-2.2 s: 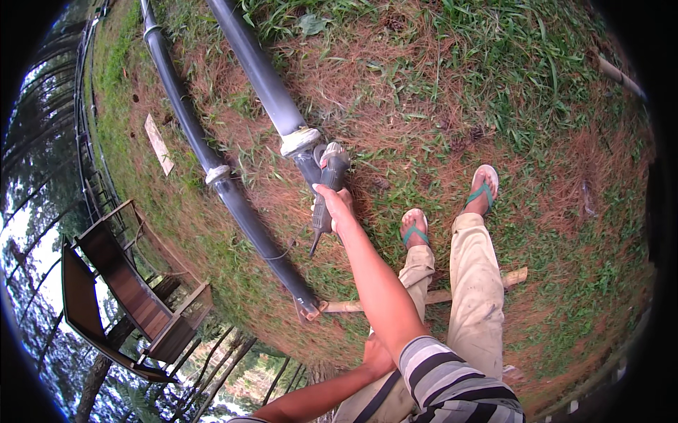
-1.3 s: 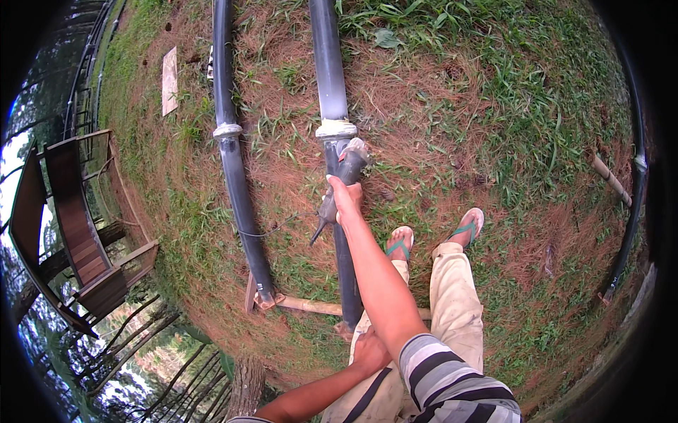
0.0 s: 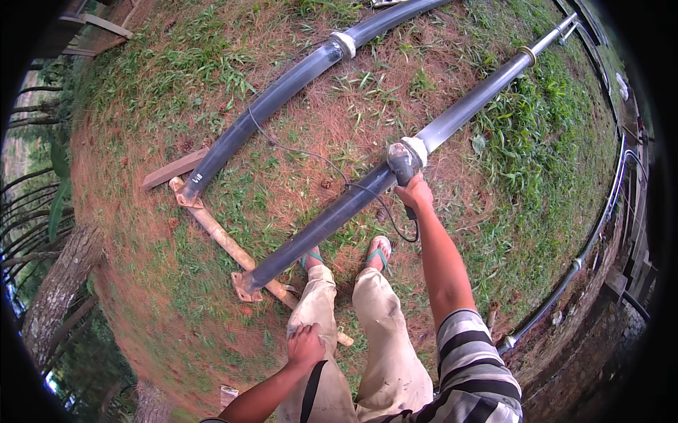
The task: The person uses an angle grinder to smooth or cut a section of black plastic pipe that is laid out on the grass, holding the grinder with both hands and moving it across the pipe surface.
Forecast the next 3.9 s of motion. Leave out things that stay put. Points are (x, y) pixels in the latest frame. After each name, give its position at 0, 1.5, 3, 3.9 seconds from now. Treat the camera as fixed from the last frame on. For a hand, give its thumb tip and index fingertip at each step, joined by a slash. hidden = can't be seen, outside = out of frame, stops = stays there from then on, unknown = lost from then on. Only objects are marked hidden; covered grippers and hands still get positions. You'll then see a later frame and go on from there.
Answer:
dark gray angle grinder: (407, 172) (400, 165) (402, 167) (397, 162)
left hand: (319, 338)/(316, 328) (299, 218)/(301, 213) (288, 198)/(291, 190) (294, 211)/(298, 201)
right hand: (400, 188)/(420, 179) (391, 176)/(414, 174) (394, 186)/(417, 175) (390, 174)/(411, 164)

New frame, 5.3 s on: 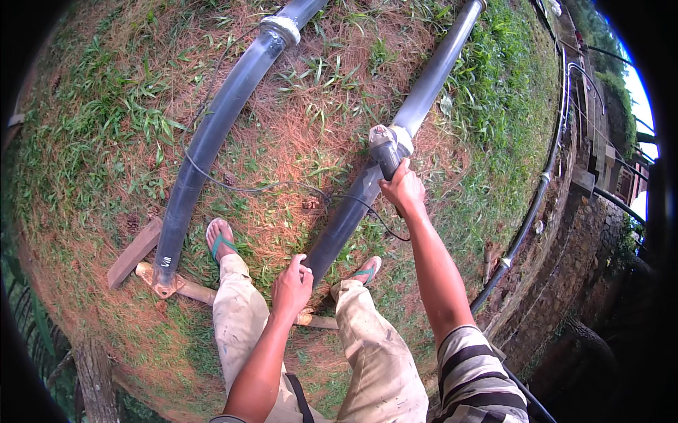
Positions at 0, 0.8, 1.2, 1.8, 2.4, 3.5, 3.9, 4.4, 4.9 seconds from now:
dark gray angle grinder: (390, 161) (386, 158) (382, 156) (386, 155) (372, 151) (378, 148) (372, 149) (373, 143) (376, 140)
left hand: (309, 273)/(303, 256) (292, 261)/(289, 246) (296, 263)/(291, 247) (297, 264)/(292, 248) (295, 265)/(290, 248) (292, 267)/(287, 250) (297, 268)/(292, 251) stops
right hand: (383, 182)/(409, 162) (381, 181)/(404, 160) (376, 177)/(403, 156) (379, 181)/(407, 160) (365, 167)/(390, 156) (368, 168)/(398, 153) (365, 170)/(393, 152) (367, 162)/(390, 148) (371, 159)/(394, 145)

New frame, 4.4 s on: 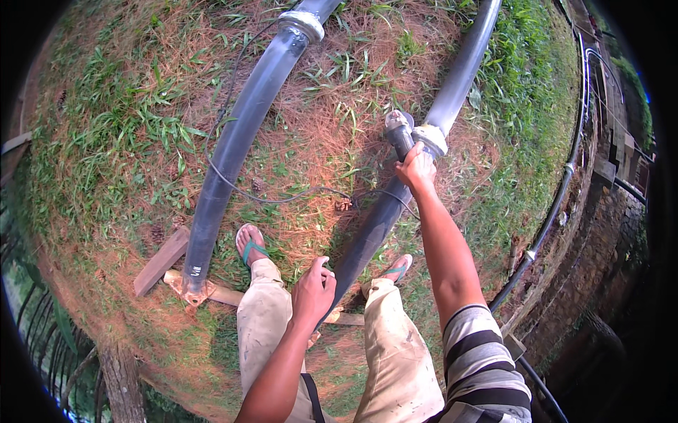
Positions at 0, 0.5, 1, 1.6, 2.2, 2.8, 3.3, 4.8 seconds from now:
dark gray angle grinder: (403, 143) (406, 139) (408, 141) (416, 140) (416, 138) (409, 135) (436, 144) (403, 145)
right hand: (397, 163)/(421, 148) (402, 159)/(425, 144) (405, 162)/(430, 142) (411, 160)/(436, 149) (410, 159)/(434, 152) (404, 154)/(432, 142) (424, 162)/(448, 160) (406, 165)/(422, 147)

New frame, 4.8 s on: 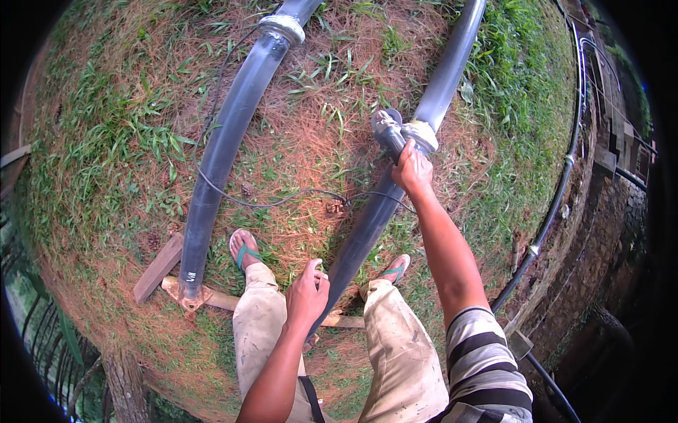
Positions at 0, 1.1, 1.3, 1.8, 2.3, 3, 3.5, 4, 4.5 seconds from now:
dark gray angle grinder: (394, 143) (391, 160) (386, 162) (401, 175) (403, 172) (403, 164) (399, 164) (404, 165) (406, 171)
right hand: (398, 164)/(414, 144) (394, 186)/(417, 158) (386, 185)/(408, 161) (400, 197)/(423, 176) (401, 196)/(425, 175) (401, 187)/(422, 169) (397, 190)/(419, 168) (397, 183)/(419, 162) (402, 195)/(429, 175)

